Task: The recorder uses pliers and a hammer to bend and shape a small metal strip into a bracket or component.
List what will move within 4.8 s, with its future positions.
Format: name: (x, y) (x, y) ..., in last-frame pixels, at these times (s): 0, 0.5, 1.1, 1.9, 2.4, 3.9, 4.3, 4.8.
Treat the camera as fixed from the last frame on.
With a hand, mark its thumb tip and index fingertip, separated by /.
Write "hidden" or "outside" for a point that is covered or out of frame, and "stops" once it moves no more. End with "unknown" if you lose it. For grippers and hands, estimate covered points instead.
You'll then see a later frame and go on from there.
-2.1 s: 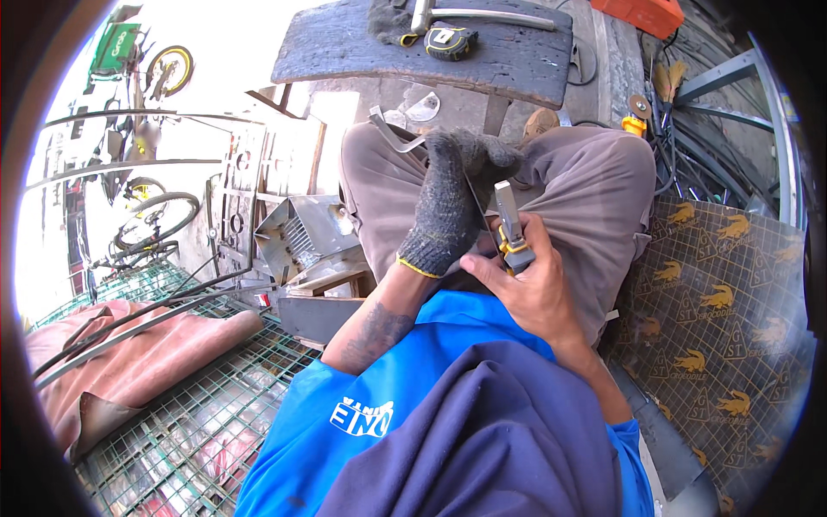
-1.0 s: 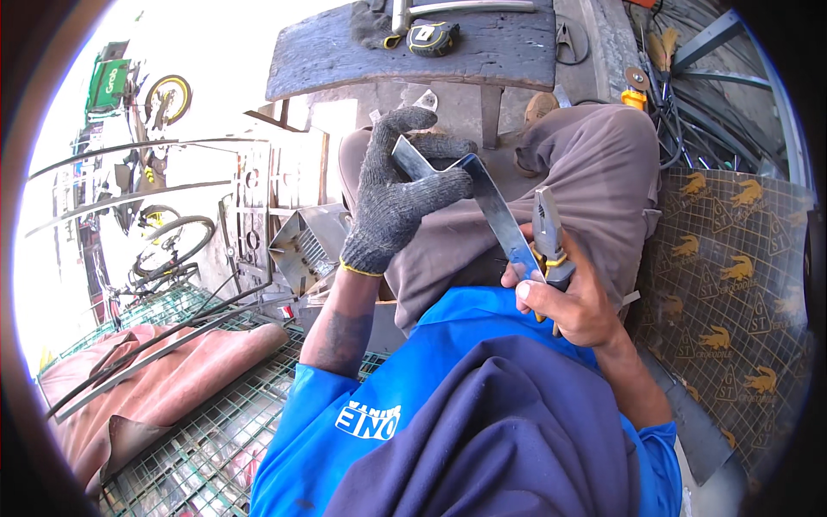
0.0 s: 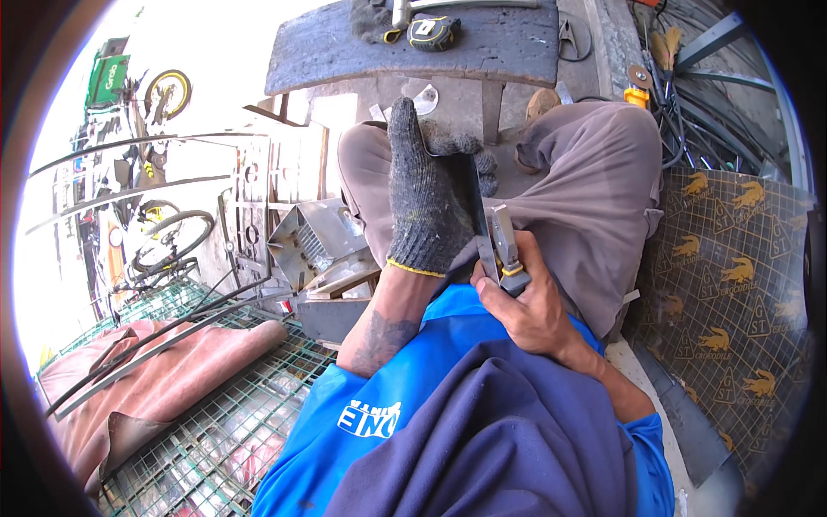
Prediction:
bent shiny metal strip: (474, 187) (477, 184) (469, 157) (502, 219) (511, 221) (480, 196) (487, 201) (487, 204)
pliers with yellow and black handles: (510, 265) (516, 249) (564, 222) (626, 184) (621, 182) (595, 210) (581, 209) (579, 210)
left hand: (397, 109)/(455, 125) (420, 103)/(457, 131) (394, 100)/(438, 91) (369, 146)/(484, 165) (488, 191)/(513, 173) (495, 206)/(517, 160) (505, 201)/(518, 165) (506, 203)/(516, 167)
right hand: (484, 284)/(489, 251) (487, 270)/(487, 240) (539, 224)/(537, 202) (605, 178)/(606, 156) (610, 164)/(604, 143) (588, 236)/(605, 236) (572, 238)/(586, 227) (568, 235)/(592, 231)

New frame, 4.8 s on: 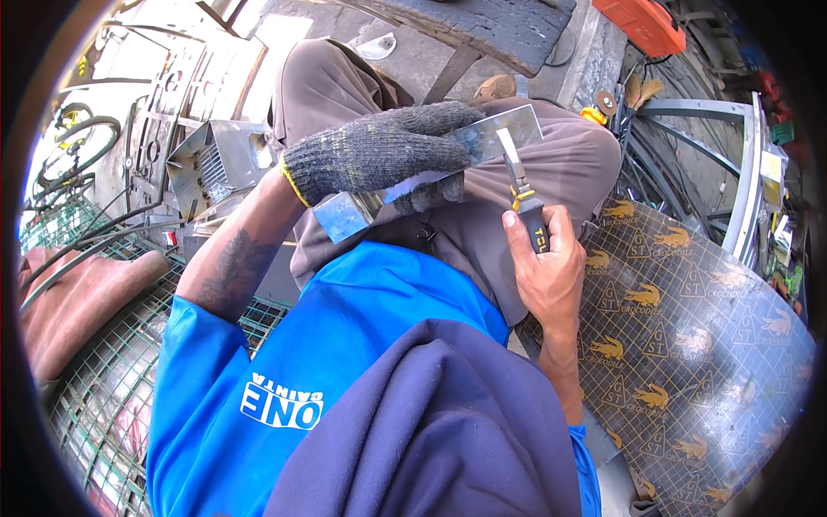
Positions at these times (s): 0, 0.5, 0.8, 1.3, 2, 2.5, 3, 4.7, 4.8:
bent shiny metal strip: (435, 163) (434, 165) (431, 166) (439, 150) (439, 151) (443, 151) (438, 147) stops
left hand: (460, 168)/(477, 135) (460, 165)/(477, 133) (465, 173)/(472, 146) (440, 117)/(476, 106) (470, 137)/(500, 138) (475, 127)/(506, 133) (460, 116)/(495, 125) (491, 138)/(518, 116) (484, 139)/(519, 112)
right hand: (509, 219)/(531, 221) (510, 215)/(534, 222) (510, 206)/(530, 196) (517, 202)/(533, 198) (514, 207)/(528, 194) (515, 207)/(529, 195) (515, 203)/(530, 193) stops

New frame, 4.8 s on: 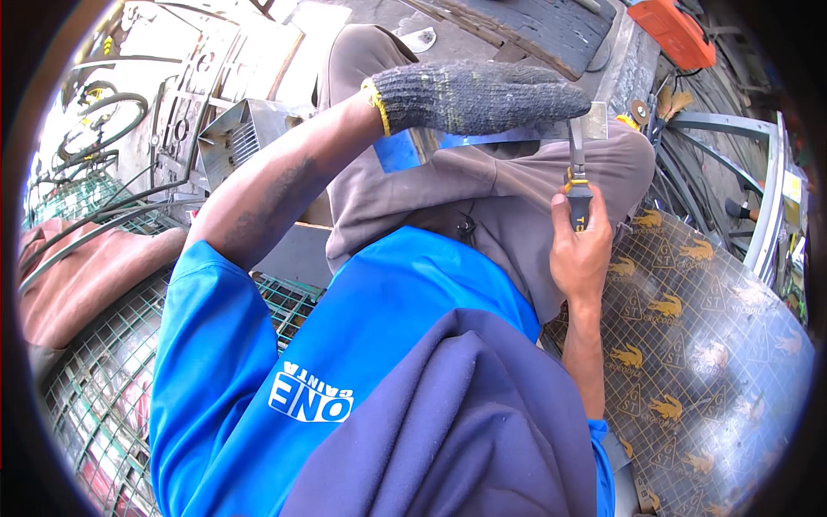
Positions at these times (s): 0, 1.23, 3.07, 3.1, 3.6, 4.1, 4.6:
bent shiny metal strip: (491, 136) (520, 127) (531, 136) (530, 136) (525, 136) (523, 137) (498, 157)
pliers with yellow and black handles: (578, 185) (589, 191) hidden hidden hidden hidden (598, 226)
left hand: (541, 134)/(573, 112) (570, 144)/(582, 106) (604, 197)/(618, 157) (604, 200)/(618, 159) (604, 215)/(618, 177) (598, 232)/(614, 197) (550, 190)/(559, 151)
right hand: (560, 197)/(568, 189) (569, 199)/(573, 196) (554, 247)/(595, 217) (556, 248)/(598, 218) (582, 250)/(614, 224) (563, 252)/(607, 220) (571, 212)/(583, 194)

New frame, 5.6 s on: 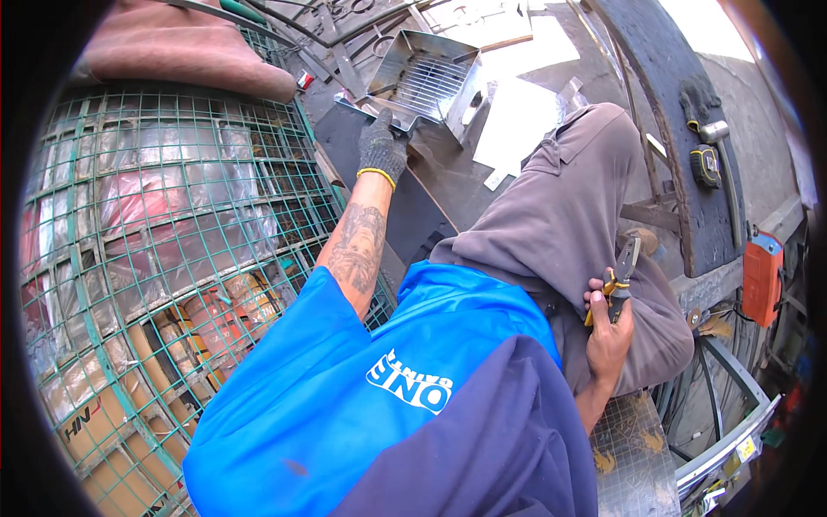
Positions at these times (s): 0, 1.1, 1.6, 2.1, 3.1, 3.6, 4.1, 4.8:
bent shiny metal strip: (380, 119) (403, 122) (406, 124) (402, 121) (397, 125) (397, 125) (400, 127) (390, 115)
left hand: (384, 110)/(387, 110) (420, 123)/(421, 122) (410, 117)/(419, 121) (404, 118)/(412, 117) (382, 128)/(396, 118) (383, 123)/(396, 114) (390, 118)/(405, 116) (401, 112)/(392, 109)

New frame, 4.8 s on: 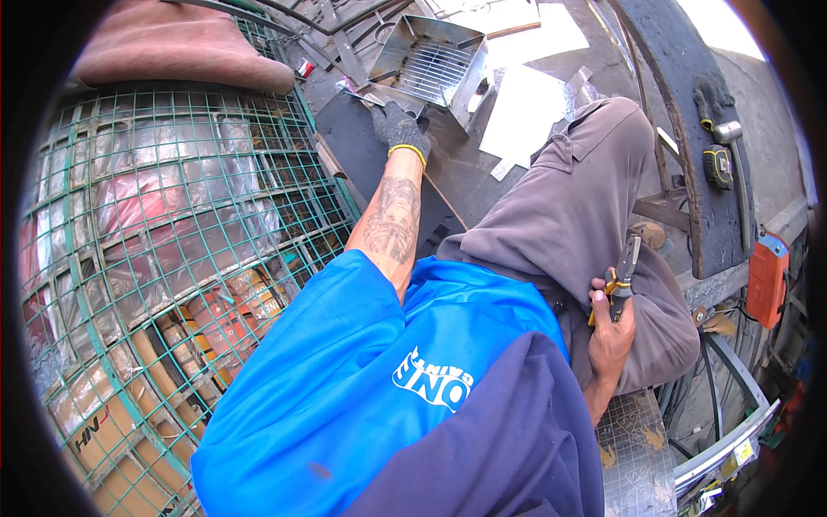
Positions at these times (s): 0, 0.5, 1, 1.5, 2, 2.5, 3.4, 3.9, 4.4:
bent shiny metal strip: (381, 106) (450, 99) (639, 265) (636, 286) (616, 270) (618, 274) (623, 282) stops
pliers with yellow and black handles: (619, 283) (633, 291) (631, 334) (627, 337) (632, 345) stops
left hand: (393, 102)/(384, 100) (453, 91)/(462, 92) (632, 271)/(653, 257) (602, 292)/(656, 294) (611, 262)/(628, 262) (641, 301)/(652, 281) (640, 301)/(645, 304) stops
right hand: (600, 291)/(607, 272) (614, 297)/(623, 273) (614, 338)/(628, 322) (611, 344)/(631, 328) (616, 344)/(626, 338) (612, 344)/(633, 332) (611, 349)/(641, 335) stops

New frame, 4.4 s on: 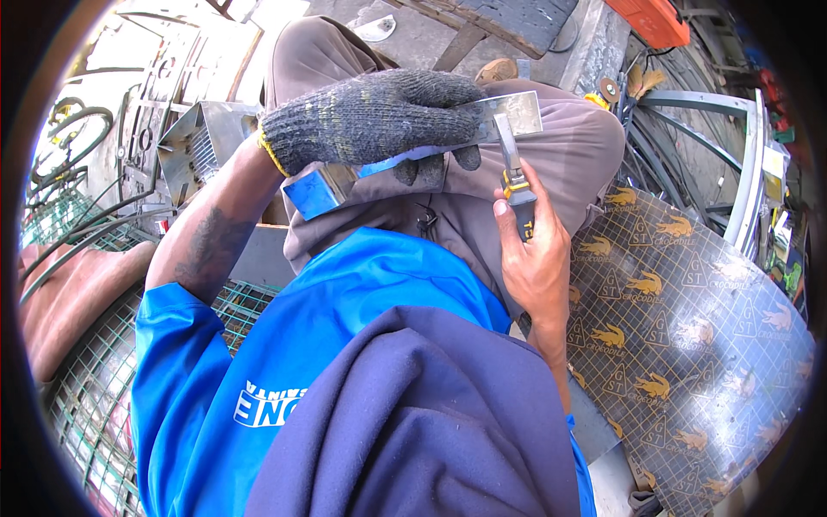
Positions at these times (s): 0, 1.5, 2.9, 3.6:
bent shiny metal strip: (416, 146) (419, 148) (463, 150) (453, 144)
pliers with yellow and black handles: (517, 186) (521, 187) (497, 217) (485, 216)
left hand: (439, 145)/(476, 136) (435, 155)/(479, 143) (467, 183)/(465, 127) (452, 179)/(473, 110)
right hand: (501, 208)/(523, 166) (504, 207)/(523, 173) (474, 233)/(481, 217) (457, 229)/(466, 211)

